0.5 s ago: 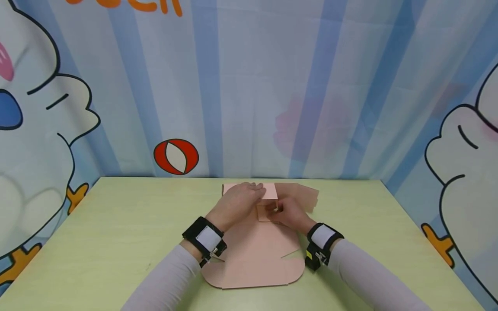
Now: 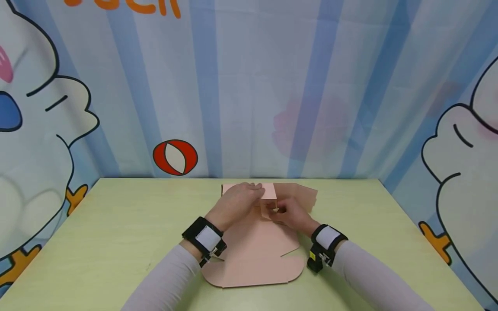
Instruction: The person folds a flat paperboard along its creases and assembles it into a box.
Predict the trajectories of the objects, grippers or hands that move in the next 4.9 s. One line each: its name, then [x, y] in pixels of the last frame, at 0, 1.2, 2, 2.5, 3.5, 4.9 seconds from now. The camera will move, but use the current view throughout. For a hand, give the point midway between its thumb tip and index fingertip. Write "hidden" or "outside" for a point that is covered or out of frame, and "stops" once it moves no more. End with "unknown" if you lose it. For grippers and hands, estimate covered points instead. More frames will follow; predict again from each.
right hand: [268, 211] [302, 192] [305, 204] [302, 208] [293, 217] [271, 216]

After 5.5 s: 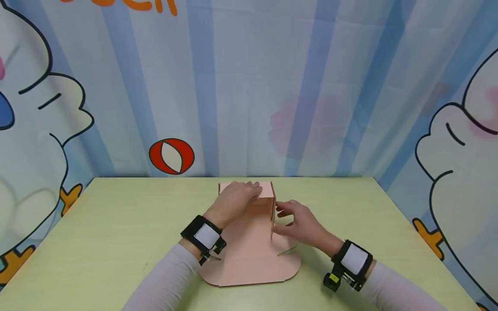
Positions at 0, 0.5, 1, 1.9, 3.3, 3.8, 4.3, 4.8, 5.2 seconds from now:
right hand: [270, 211] [268, 204] [264, 197] [264, 198] [267, 192] stops

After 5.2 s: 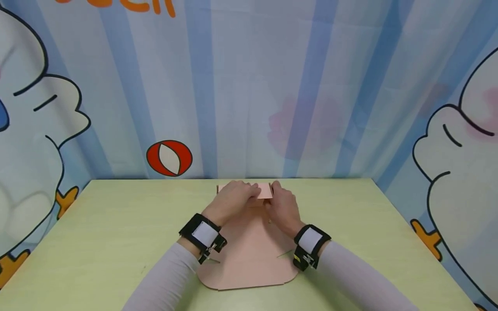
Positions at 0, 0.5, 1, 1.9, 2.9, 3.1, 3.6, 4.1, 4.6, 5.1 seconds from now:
pink paperboard box: [247, 234] [247, 234] [248, 229] [237, 227] [250, 210] [251, 208] [250, 204] [249, 204] [249, 204] [250, 200]
left hand: [253, 194] [252, 193] [244, 189] [223, 197] [214, 210] [215, 210] [219, 212] [221, 215] [221, 204] [227, 205]
right hand: [267, 193] [268, 200] [270, 209] [261, 162] [267, 174] [275, 169] [274, 166] [278, 167] [287, 201] [272, 208]

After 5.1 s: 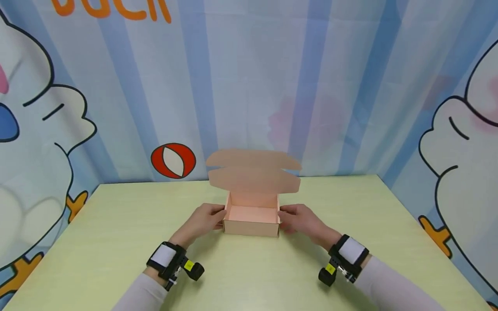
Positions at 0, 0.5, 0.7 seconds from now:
pink paperboard box: [253, 200] [256, 190] [256, 188]
left hand: [230, 206] [234, 196] [235, 196]
right hand: [275, 207] [276, 194] [277, 193]

